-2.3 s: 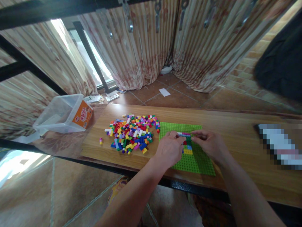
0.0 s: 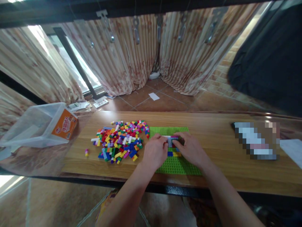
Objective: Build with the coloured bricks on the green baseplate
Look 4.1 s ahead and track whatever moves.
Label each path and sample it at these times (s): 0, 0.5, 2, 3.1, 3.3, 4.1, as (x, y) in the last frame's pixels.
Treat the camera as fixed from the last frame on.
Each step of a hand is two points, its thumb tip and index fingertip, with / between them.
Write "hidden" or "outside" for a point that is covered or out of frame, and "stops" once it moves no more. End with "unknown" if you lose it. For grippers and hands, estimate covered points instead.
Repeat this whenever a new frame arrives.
left hand: (166, 144)/(168, 143) (166, 144)/(168, 143) (134, 137)/(135, 134) (130, 142)/(134, 141) (130, 141)/(134, 140) (124, 154)/(130, 152)
right hand: (174, 140)/(172, 136) (175, 143)/(171, 137) (182, 142)/(175, 136) stops

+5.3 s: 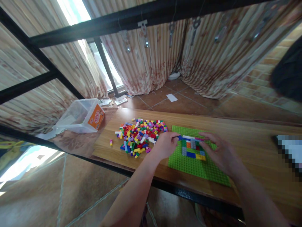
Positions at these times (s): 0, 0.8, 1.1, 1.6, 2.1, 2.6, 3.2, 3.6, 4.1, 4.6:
blue brick: (180, 137) (188, 139) stops
left hand: (177, 138)/(183, 139) (185, 138)/(185, 138) (182, 139)/(183, 137) (184, 136)/(184, 133) (185, 137)/(188, 135) (185, 136)/(188, 138) (187, 138)/(187, 137) (186, 139)/(187, 137) (173, 137)/(178, 135) (150, 143)/(155, 144)
right hand: (201, 142)/(198, 135) (190, 141)/(186, 138) (190, 140)/(188, 137) (193, 138)/(190, 136) (194, 137)/(191, 136) (193, 138)/(190, 137) (193, 139)/(189, 136) (193, 139)/(189, 135) (197, 137)/(194, 134) (204, 135)/(201, 133)

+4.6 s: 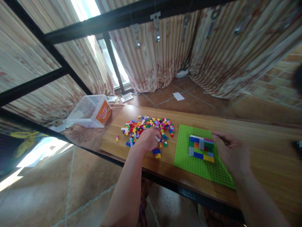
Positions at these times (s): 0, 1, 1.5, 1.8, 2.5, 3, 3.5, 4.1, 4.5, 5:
white brick: (158, 139) (194, 142) (197, 144) stops
left hand: (156, 140)/(160, 142) (191, 144)/(194, 144) (201, 150)/(198, 147) (200, 152)/(198, 147) (197, 148)/(197, 149) (197, 149)/(198, 149) (161, 130)/(164, 130) (149, 137)/(150, 135) (148, 136)/(150, 134) (187, 140)/(190, 138)
right hand: (214, 136)/(211, 134) (212, 138)/(207, 136) (211, 139)/(207, 137) (205, 141)/(203, 139) (200, 142)/(200, 139) (201, 142)/(200, 139) (219, 138)/(215, 136) (214, 139)/(211, 137) (213, 138)/(211, 137) (199, 142)/(196, 139)

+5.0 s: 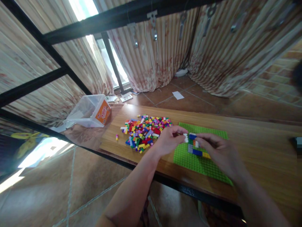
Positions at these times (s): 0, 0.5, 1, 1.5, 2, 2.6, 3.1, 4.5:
white brick: (186, 137) (202, 139) (214, 144) (205, 145) stops
left hand: (186, 138)/(188, 136) (205, 142)/(206, 139) (195, 141)/(198, 138) (196, 143)/(201, 143) (195, 145)/(201, 145) (194, 146)/(201, 149) (165, 126)/(170, 126) (158, 130)/(159, 129)
right hand: (198, 140)/(194, 136) (202, 143)/(200, 142) (216, 146)/(215, 148) (205, 146)/(205, 148) (205, 146)/(203, 146) (204, 146)/(202, 147) (219, 140)/(217, 140) (211, 140)/(209, 140)

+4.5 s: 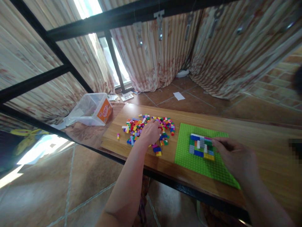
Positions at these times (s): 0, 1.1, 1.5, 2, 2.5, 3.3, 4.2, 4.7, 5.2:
left hand: (159, 130)/(160, 129) (193, 141)/(195, 142) (196, 142)/(195, 140) (190, 140)/(194, 137) (194, 140)/(194, 139) (193, 141)/(194, 139) (192, 142)/(194, 143) (192, 141)/(195, 143) (163, 119)/(165, 119)
right hand: (213, 141)/(211, 141) (210, 143)/(207, 142) (209, 143)/(205, 142) (202, 144)/(198, 141) (199, 145)/(197, 142) (199, 149)/(197, 144) (201, 144)/(199, 143) (202, 144)/(200, 144) (162, 152)/(162, 148)

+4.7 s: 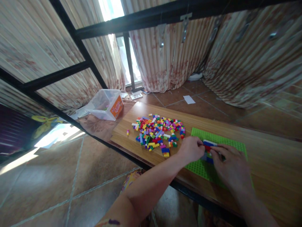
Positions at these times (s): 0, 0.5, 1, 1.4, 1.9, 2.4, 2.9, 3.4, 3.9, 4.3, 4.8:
blue brick: (166, 151) (166, 151) (166, 148) (169, 148) (171, 147) (172, 146) (172, 146) (173, 145) (173, 146) (174, 146) (200, 148)
yellow brick: hidden hidden hidden hidden hidden hidden hidden hidden (158, 124) (162, 117) (191, 137)
left hand: (202, 146)/(205, 148) (174, 120)/(176, 120) (170, 121)/(172, 121) (172, 123)/(174, 123) (141, 117)/(142, 115) (139, 121)/(141, 117) (144, 126)/(149, 124) (157, 126)/(156, 124) (158, 128)/(157, 124) (165, 122)/(163, 118) (194, 142)/(194, 138)
right hand: (213, 150)/(211, 150) (170, 153)/(171, 149) (164, 148)/(165, 146) (166, 146)/(165, 145) (171, 147)/(169, 146) (172, 147)/(170, 146) (172, 147)/(171, 146) (172, 147)/(170, 146) (172, 147)/(170, 146) (173, 147)/(170, 145) (203, 151)/(199, 144)

